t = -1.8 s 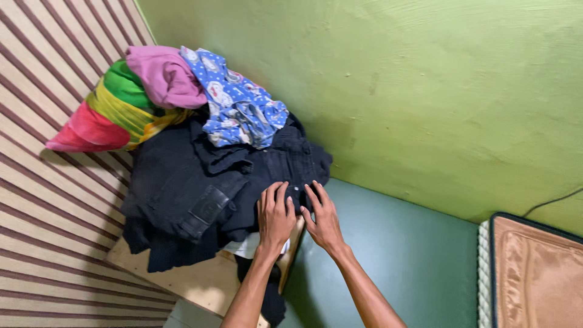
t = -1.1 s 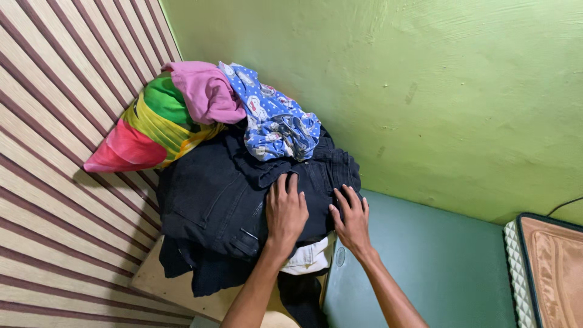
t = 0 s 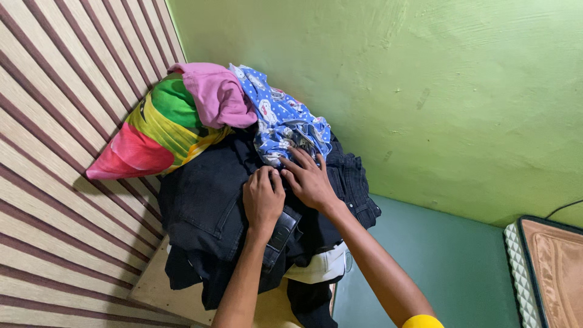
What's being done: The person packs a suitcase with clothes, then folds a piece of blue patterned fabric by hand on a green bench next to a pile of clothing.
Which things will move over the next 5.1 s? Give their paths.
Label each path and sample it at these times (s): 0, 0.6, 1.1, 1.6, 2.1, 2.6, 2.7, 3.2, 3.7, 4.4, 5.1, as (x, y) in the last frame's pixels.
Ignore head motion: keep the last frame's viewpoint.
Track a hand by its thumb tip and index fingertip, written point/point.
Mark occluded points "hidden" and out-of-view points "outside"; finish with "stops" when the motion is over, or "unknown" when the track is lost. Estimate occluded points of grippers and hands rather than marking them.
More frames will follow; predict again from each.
blue Hello Kitty patterned shirt: (287, 123) (285, 122) (312, 132) (331, 150) (352, 172) (390, 228) (394, 232) (411, 259) (422, 296) (421, 303) (425, 305)
left hand: (276, 171)/(273, 173) (275, 173)/(269, 164) (289, 171)/(283, 155) (314, 165)/(312, 145) (345, 179)/(344, 171) (388, 210)/(390, 204) (392, 213)/(395, 205) (425, 255)/(424, 241) (428, 288)/(428, 280) (427, 300)/(417, 294) (402, 296)/(401, 286)
right hand: (285, 174)/(282, 158) (303, 166)/(306, 145) (373, 160)/(376, 154) (416, 198)/(415, 193) (443, 233)/(443, 227) (481, 267)/(485, 264) (487, 271)/(493, 267) (516, 295)/(519, 288) outside/(530, 323) outside outside

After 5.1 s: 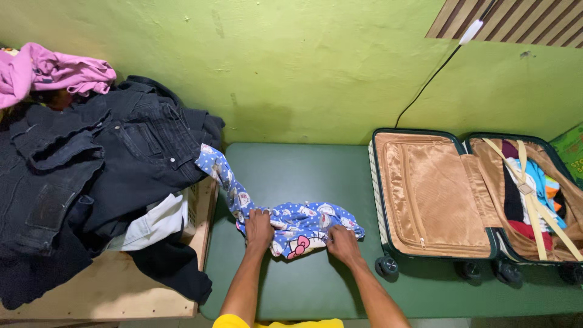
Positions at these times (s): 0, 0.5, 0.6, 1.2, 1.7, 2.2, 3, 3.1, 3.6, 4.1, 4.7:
blue Hello Kitty patterned shirt: (293, 225) (285, 214) (283, 212) (277, 217) (277, 215) (283, 214) (300, 182) (299, 178) (306, 177) (303, 177) (299, 142)
left hand: (266, 224)/(266, 215) (256, 184)/(256, 174) (253, 177)/(252, 164) (270, 186)/(270, 181) (268, 197)/(258, 189) (246, 185)/(254, 177) (242, 150)/(244, 142) (243, 143)/(245, 138) (231, 139)/(225, 130) (236, 142)/(235, 148) (253, 123)/(237, 103)
right hand: (329, 239)/(331, 236) (335, 209)/(335, 204) (331, 206)/(328, 203) (292, 210)/(294, 203) (309, 196)/(316, 194) (323, 214)/(326, 209) (354, 182)/(359, 182) (358, 179)/(360, 177) (378, 183)/(375, 172) (369, 173)/(361, 172) (359, 136)/(370, 122)

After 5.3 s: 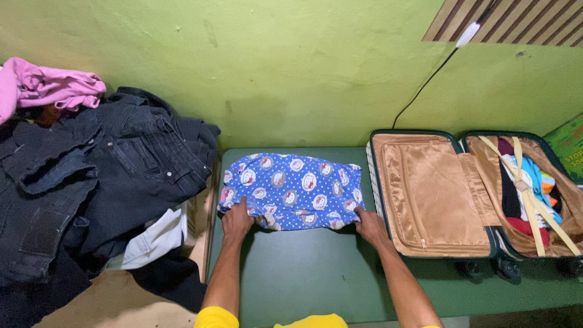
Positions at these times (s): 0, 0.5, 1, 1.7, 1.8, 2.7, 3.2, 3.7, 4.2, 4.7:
blue Hello Kitty patterned shirt: (293, 191) (296, 198) (299, 211) (301, 222) (301, 225) (296, 221) (298, 224) (300, 229) (306, 231) (306, 234)
left hand: (250, 216)/(243, 197) (259, 231)/(240, 215) (264, 256)/(256, 244) (264, 246)/(259, 248) (263, 252)/(258, 250) (274, 209)/(267, 197) (273, 206)/(264, 209) (273, 217)/(270, 210) (262, 193)/(258, 189) (263, 201)/(258, 205)
right hand: (358, 222)/(356, 210) (359, 239)/(356, 236) (356, 257)/(346, 230) (352, 256)/(357, 255) (345, 253)/(354, 252) (334, 222)/(334, 206) (340, 214)/(337, 209) (342, 219)/(341, 211) (343, 211)/(357, 202) (357, 201)/(365, 196)

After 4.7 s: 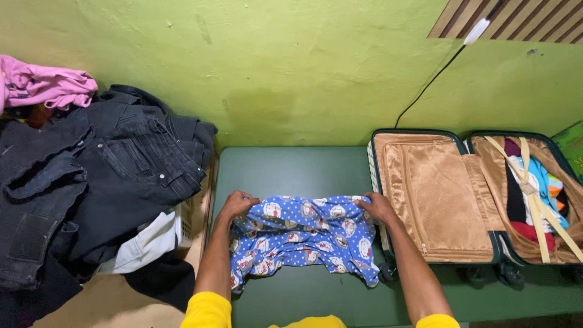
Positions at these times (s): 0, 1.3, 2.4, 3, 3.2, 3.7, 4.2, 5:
blue Hello Kitty patterned shirt: (303, 235) (301, 236) (307, 237) (306, 235) (305, 232) (305, 226) (303, 227) (298, 213)
left hand: (259, 202)/(254, 205) (251, 196)/(249, 199) (263, 193)/(263, 201) (272, 206)/(269, 202) (250, 174)/(244, 168) (252, 165)/(242, 161) (236, 162)/(230, 163) (265, 192)/(247, 178)
right hand: (355, 202)/(364, 197) (363, 199)/(361, 197) (371, 188)/(372, 187) (377, 198)/(378, 196) (379, 197)/(380, 194) (375, 191)/(377, 186) (375, 187)/(376, 187) (344, 220)/(345, 201)

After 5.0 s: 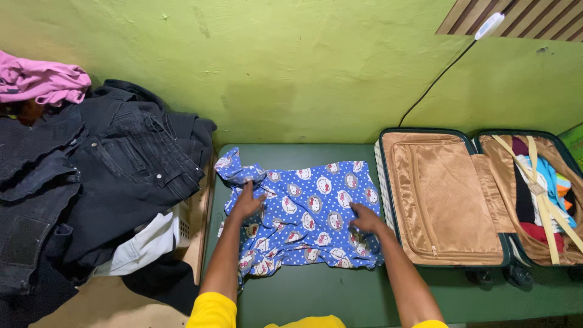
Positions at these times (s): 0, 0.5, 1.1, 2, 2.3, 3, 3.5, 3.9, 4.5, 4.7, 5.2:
blue Hello Kitty patterned shirt: (301, 215) (301, 217) (302, 223) (304, 237) (303, 238) (302, 244) (301, 244) (299, 237) (296, 236) (297, 237) (297, 241)
left hand: (267, 194)/(248, 178) (262, 229)/(258, 207) (286, 258)/(279, 235) (283, 297)/(273, 277) (272, 293)/(270, 274) (264, 274)/(255, 269) (273, 256)/(266, 240) (275, 249)/(262, 228) (261, 241)/(238, 228) (257, 236)/(239, 226) (272, 228)/(266, 212)
right hand: (348, 223)/(348, 202) (346, 240)/(353, 219) (325, 261)/(327, 239) (360, 288)/(352, 270) (366, 287)/(360, 274) (360, 271)/(361, 261) (334, 260)/(335, 238) (323, 253)/(329, 232) (336, 240)/(343, 225) (336, 238)/(343, 225) (334, 238)/(336, 226)

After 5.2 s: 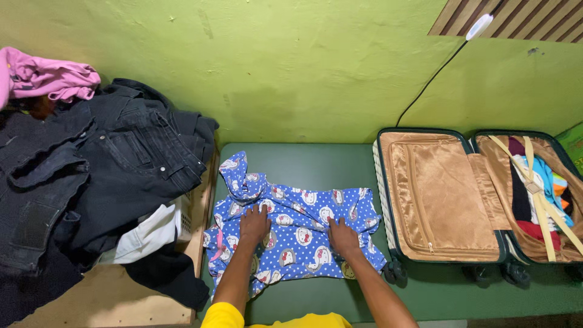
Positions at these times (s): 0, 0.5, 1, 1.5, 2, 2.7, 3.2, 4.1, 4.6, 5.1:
blue Hello Kitty patterned shirt: (293, 234) (289, 231) (290, 230) (295, 228) (295, 226) (294, 226) (297, 224) (300, 216) (296, 216) (292, 217)
left hand: (269, 221)/(264, 206) (257, 201)/(258, 192) (257, 200)/(258, 192) (235, 169)/(235, 162) (222, 158)/(227, 156) (212, 165)/(218, 165) (224, 167)/(225, 160) (240, 155)/(235, 153) (267, 177)/(243, 156) (274, 208)/(268, 191)
right hand: (329, 232)/(332, 221) (345, 212)/(342, 205) (341, 211)/(339, 199) (347, 192)/(353, 189) (356, 196)/(358, 191) (368, 199)/(368, 195) (373, 189)/(375, 185) (369, 170)/(368, 165) (346, 189)/(363, 167) (332, 212)/(340, 195)

